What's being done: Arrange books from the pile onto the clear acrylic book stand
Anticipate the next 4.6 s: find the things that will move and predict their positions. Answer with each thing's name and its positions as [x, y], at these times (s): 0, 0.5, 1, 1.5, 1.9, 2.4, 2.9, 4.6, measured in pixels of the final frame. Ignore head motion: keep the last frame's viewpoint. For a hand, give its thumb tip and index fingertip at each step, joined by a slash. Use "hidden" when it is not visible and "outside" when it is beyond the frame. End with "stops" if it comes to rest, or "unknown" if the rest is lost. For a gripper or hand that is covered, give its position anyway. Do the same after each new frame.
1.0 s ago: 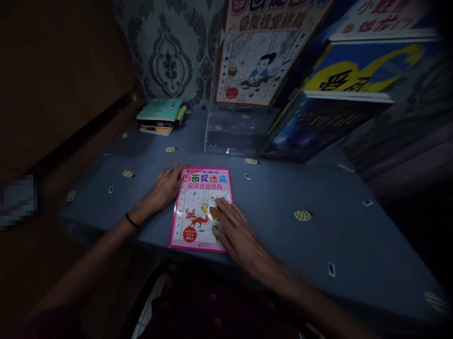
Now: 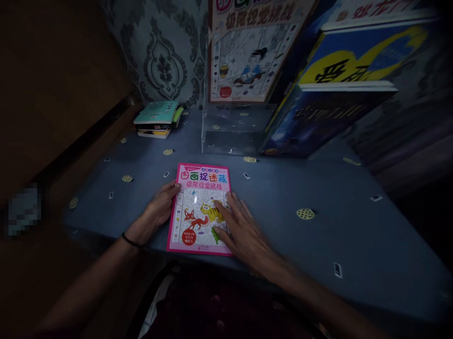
pink picture book with fox and tiger: [201, 207] [199, 197] [189, 197] [194, 197] [195, 198] [193, 197] [189, 198] [184, 202]
left hand: [184, 184]/[186, 182] [181, 174]/[177, 176] [180, 174]/[182, 167] [205, 178]/[217, 172] [203, 210]/[217, 203] [198, 248]/[212, 238] [203, 239]/[212, 222] [178, 185]/[178, 177]
right hand: [216, 226]/[212, 202] [220, 201]/[225, 177] [211, 192]/[214, 173] [216, 188]/[218, 172] [213, 191]/[217, 172] [212, 194]/[220, 171] [213, 191]/[207, 182] [209, 230]/[200, 214]

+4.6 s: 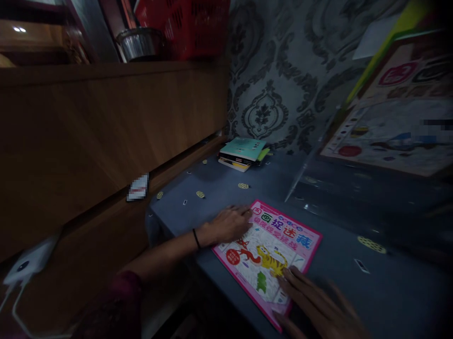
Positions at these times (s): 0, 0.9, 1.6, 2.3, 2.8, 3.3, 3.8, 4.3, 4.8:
pink picture book with fox and tiger: [263, 252] [261, 253] [265, 253] [281, 251] [340, 250] [333, 256] [316, 255] [312, 267] [304, 264]
left hand: [250, 225]/[251, 217] [249, 223]/[254, 213] [249, 223]/[254, 214] [274, 214]/[269, 213] [290, 187]/[299, 210] [300, 203]/[312, 224] [298, 201]/[292, 207] [324, 261]/[315, 257] [359, 279]/[320, 272]
right hand: [280, 306]/[270, 275] [279, 234]/[278, 214] [283, 311]/[268, 275] [312, 281]/[318, 250] [411, 264]/[374, 242] [375, 273]/[362, 241] [382, 270]/[343, 248] [373, 262]/[331, 246] [377, 269]/[347, 242]

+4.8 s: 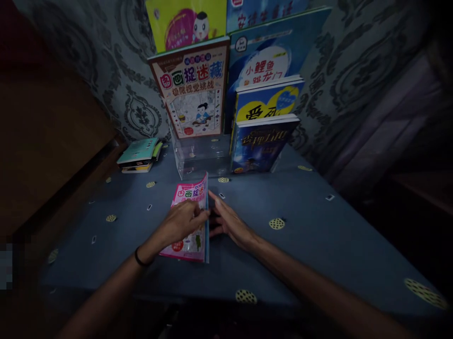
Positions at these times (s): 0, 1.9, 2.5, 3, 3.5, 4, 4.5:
pink picture book with fox and tiger: [188, 221] [201, 193] [205, 192] [203, 192] [196, 191] [196, 200] [194, 144]
left hand: [208, 210]/[197, 219] [180, 191]/[181, 179] [180, 209]/[189, 196] [188, 204]/[192, 197] [173, 194]/[184, 194] [172, 200]/[180, 206] [169, 143]/[177, 139]
right hand: [211, 198]/[206, 189] [207, 180]/[206, 181] [205, 206]/[205, 195] [206, 203]/[204, 198] [222, 173]/[213, 178] [219, 176]/[215, 185] [220, 120]/[211, 126]

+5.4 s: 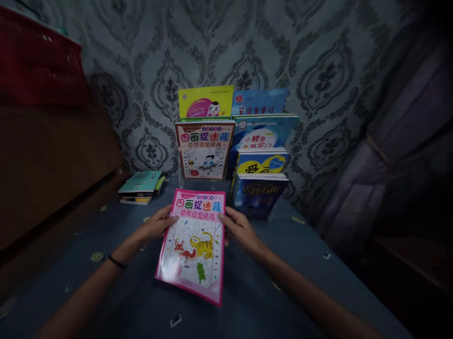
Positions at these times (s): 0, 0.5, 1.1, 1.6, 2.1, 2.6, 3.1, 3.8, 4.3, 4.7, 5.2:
pink picture book with fox and tiger: [195, 240] [169, 258] [172, 255] [172, 256] [172, 253] [164, 252] [165, 256] [158, 269] [159, 275] [160, 275] [160, 280]
left hand: [181, 217]/[183, 211] [178, 235]/[181, 229] [203, 265]/[203, 257] [203, 265]/[205, 263] [190, 278]/[193, 265] [138, 304]/[139, 301] [140, 322]/[141, 301] [140, 334]/outside outside [134, 287]/[139, 283] [154, 245]/[149, 251]
right hand: [213, 217]/[211, 218] [201, 254]/[204, 251] [209, 250]/[205, 249] [212, 252]/[208, 253] [209, 270]/[204, 269] [206, 257]/[201, 259] [206, 257]/[201, 258] [200, 254]/[193, 251] [181, 306]/[168, 301] outside [174, 314]/[174, 318]

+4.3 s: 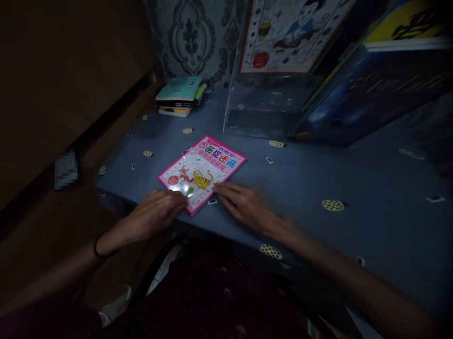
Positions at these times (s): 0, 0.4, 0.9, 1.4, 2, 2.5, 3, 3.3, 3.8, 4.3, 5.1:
pink picture book with fox and tiger: [202, 171] [202, 170] [203, 174] [237, 145] [303, 40] outside outside outside outside outside outside
left hand: [184, 205]/[186, 205] [181, 175]/[184, 174] [198, 146]/[192, 153] [202, 125]/[205, 130] [226, 82]/[230, 91] outside outside [253, 4]/[253, 4] outside outside outside
right hand: [221, 195]/[209, 190] [199, 225]/[192, 225] [214, 199]/[214, 200] [257, 157]/[244, 160] [321, 87]/[305, 84] outside outside outside outside [323, 13]/outside [306, 47]/[321, 15]

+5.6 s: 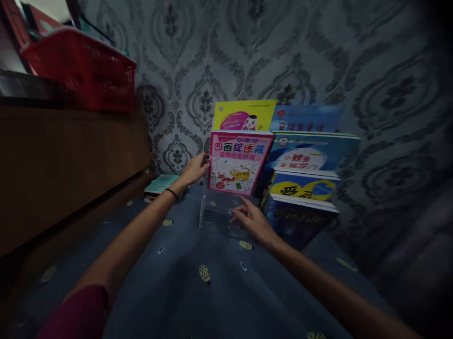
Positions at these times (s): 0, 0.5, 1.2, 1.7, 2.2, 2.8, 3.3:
teal paperback book: [161, 184] [164, 184] [155, 203] [155, 231] [181, 266] [192, 282] [206, 279]
left hand: [207, 164]/[209, 159] [174, 199]/[172, 189] [156, 218]/[158, 219] [156, 251]/[164, 251] [212, 295]/[206, 289] [178, 237]/[179, 236] [176, 249]/[182, 240]
right hand: [232, 210]/[235, 194] [217, 252]/[213, 240] [215, 257]/[211, 247] [211, 261]/[207, 249] [207, 262]/[203, 253] [216, 267]/[214, 249] [176, 269]/[176, 247]

